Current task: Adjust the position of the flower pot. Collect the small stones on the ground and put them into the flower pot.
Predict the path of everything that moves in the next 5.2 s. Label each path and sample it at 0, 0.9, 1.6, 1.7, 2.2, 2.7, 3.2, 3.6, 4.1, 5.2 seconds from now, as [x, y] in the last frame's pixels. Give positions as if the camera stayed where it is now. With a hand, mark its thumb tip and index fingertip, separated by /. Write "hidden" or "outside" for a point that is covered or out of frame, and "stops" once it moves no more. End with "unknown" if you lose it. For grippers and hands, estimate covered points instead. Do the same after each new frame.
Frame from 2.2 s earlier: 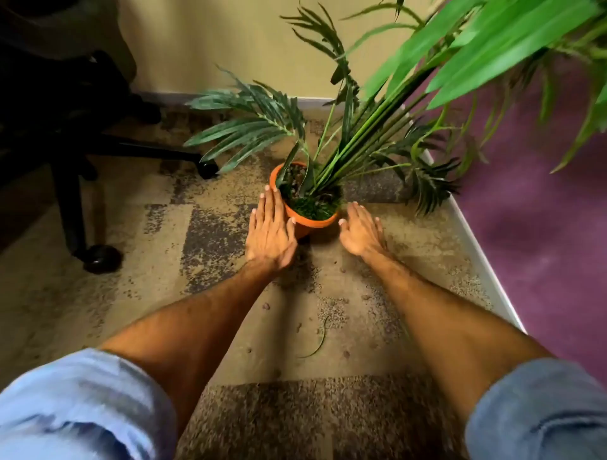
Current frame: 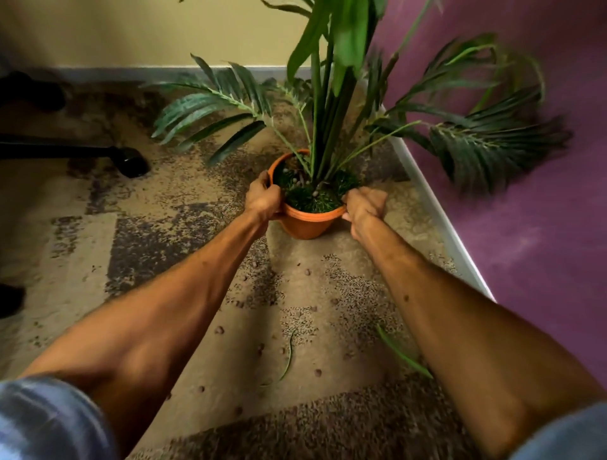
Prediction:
handful of small brown stones: hidden hidden [308, 268] [301, 266] [264, 275] [265, 300] [252, 295] [248, 290] [247, 292] [317, 199]
left hand: [272, 194]/[280, 175] [274, 239]/[273, 196] [236, 308]/[206, 270] [232, 309]/[207, 272] [245, 303]/[225, 274] [251, 309]/[241, 269] [242, 299]/[247, 286] [238, 299]/[237, 290] [235, 292]/[236, 290] [264, 183]/[281, 179]
right hand: [348, 197]/[346, 198] [318, 226]/[343, 200] [304, 272]/[310, 262] [298, 272]/[300, 266] [260, 280]/[263, 277] [258, 309]/[262, 298] [266, 300]/[257, 285] [277, 299]/[261, 279] [266, 301]/[257, 293] [332, 196]/[325, 191]

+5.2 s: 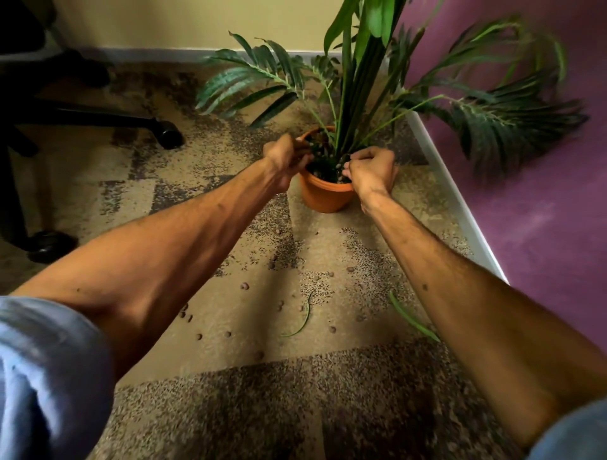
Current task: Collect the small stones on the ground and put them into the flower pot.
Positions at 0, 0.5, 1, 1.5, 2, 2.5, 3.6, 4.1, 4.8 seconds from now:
handful of small brown stones: hidden hidden [283, 232] [265, 258] [263, 254] [261, 250] [258, 272] [263, 275] [340, 172]
left hand: [294, 151]/[309, 150] [262, 210]/[271, 214] [226, 238]/[228, 220] [228, 232]/[224, 224] [217, 267]/[217, 244] [208, 277]/[196, 257] [218, 265]/[222, 253] [224, 261]/[224, 252] [320, 158]/[322, 154]
right hand: [356, 166]/[349, 162] [310, 221]/[296, 224] [284, 238]/[277, 232] [268, 261]/[265, 257] [244, 252]/[229, 231] [260, 254]/[260, 246] [263, 282]/[257, 273] [263, 277]/[258, 275] [346, 167]/[345, 160]

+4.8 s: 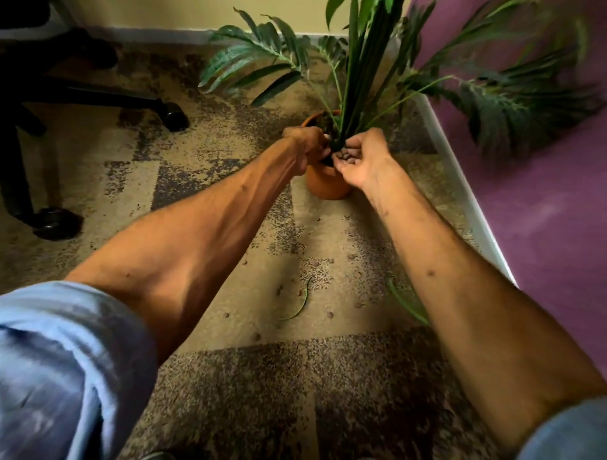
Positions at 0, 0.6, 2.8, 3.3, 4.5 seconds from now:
left hand: [322, 141]/[325, 137] [302, 138]/[318, 137] [254, 182]/[237, 163] [246, 202]/[238, 184] [192, 310]/[177, 287]
right hand: [348, 150]/[347, 143] [355, 156]/[344, 143] [265, 151]/[265, 134] [265, 208]/[273, 211] [245, 248]/[243, 247]

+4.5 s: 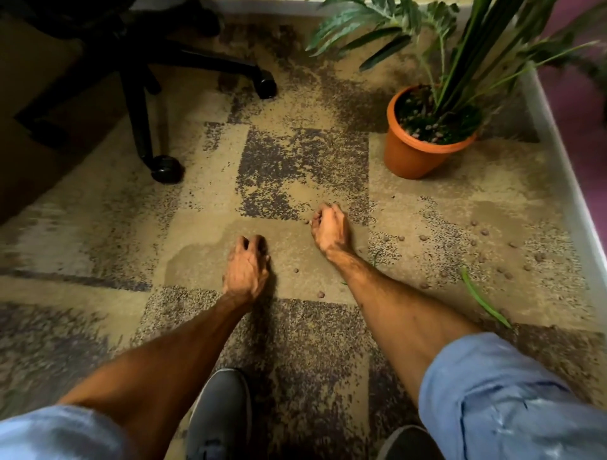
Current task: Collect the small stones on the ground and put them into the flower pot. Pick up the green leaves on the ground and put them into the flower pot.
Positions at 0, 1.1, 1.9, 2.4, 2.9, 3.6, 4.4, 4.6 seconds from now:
thin curved green leaf: [374, 260] [374, 260] [374, 260] [374, 260] [374, 260] [374, 260] [343, 278] [327, 288]
handful of small brown stones: [313, 221] [301, 230] [392, 182] [434, 128] [437, 131] hidden hidden hidden
left hand: [268, 260]/[257, 238] [288, 225]/[289, 223] [390, 176]/[399, 172] [413, 91]/[434, 98] [405, 90]/[427, 90] [256, 256]/[259, 235] [279, 271]/[268, 262] [277, 269]/[272, 260]
right hand: [322, 212]/[319, 212] [312, 223]/[311, 221] [404, 176]/[399, 168] [477, 107]/[457, 116] [477, 125]/[469, 112] [349, 250]/[355, 245] [344, 282]/[337, 263] [327, 293]/[321, 273]

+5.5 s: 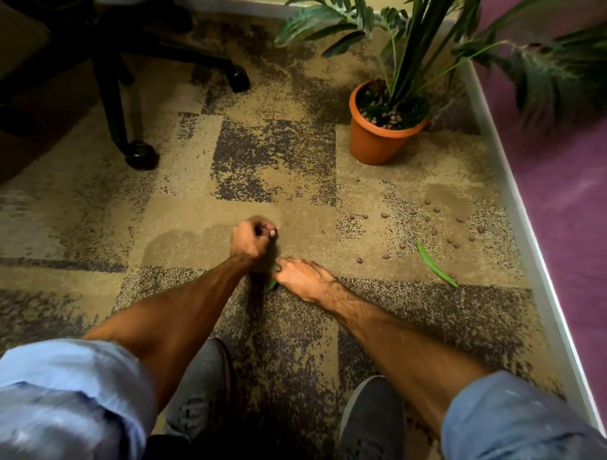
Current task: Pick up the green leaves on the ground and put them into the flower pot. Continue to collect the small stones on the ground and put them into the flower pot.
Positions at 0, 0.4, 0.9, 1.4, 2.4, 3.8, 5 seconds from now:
thin curved green leaf: [274, 282] [334, 200] [386, 105] [388, 94] [385, 96] [381, 103] [381, 103]
handful of small brown stones: [267, 231] [298, 193] [364, 109] [365, 95] hidden hidden hidden
left hand: [263, 235]/[270, 229] [301, 192]/[302, 186] [358, 106]/[360, 107] [366, 100]/[365, 98] [365, 90]/[361, 92] [356, 171]/[362, 161] [364, 213]/[366, 205]
right hand: [286, 275]/[282, 272] [324, 209]/[326, 204] [378, 110]/[378, 108] [387, 94]/[403, 82] [394, 109]/[394, 105] [386, 212]/[385, 202] [390, 252]/[402, 233]

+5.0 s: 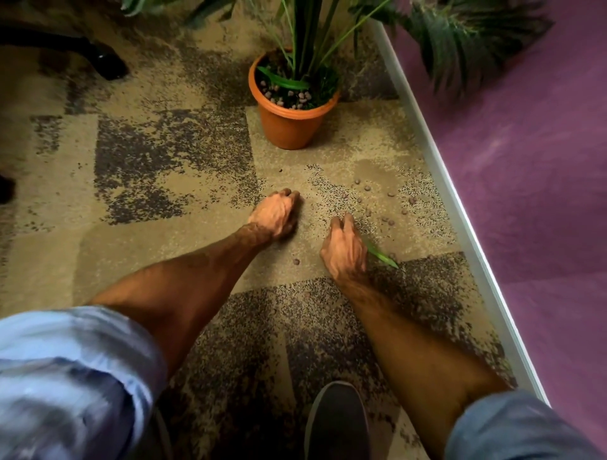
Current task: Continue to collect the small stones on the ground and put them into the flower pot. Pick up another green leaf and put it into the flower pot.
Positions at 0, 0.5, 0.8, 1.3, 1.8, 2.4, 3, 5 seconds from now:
handful of small brown stones: hidden [288, 203] [285, 225] [298, 257] [290, 265] [277, 235] [259, 101] hidden
handful of small brown stones: hidden [341, 231] [325, 248] [337, 274] [331, 278] [314, 250] [314, 116] hidden
left hand: [292, 208]/[293, 198] [281, 205]/[287, 198] [276, 227]/[280, 223] [297, 258]/[300, 260] [290, 272]/[296, 270] [272, 229]/[292, 227] [251, 72]/[268, 84] [275, 306]/[282, 309]
right hand: [327, 245]/[336, 222] [338, 239]/[343, 228] [325, 252]/[322, 249] [335, 283]/[333, 277] [328, 281]/[328, 279] [306, 245]/[301, 244] [317, 102]/[300, 98] [309, 294]/[304, 289]

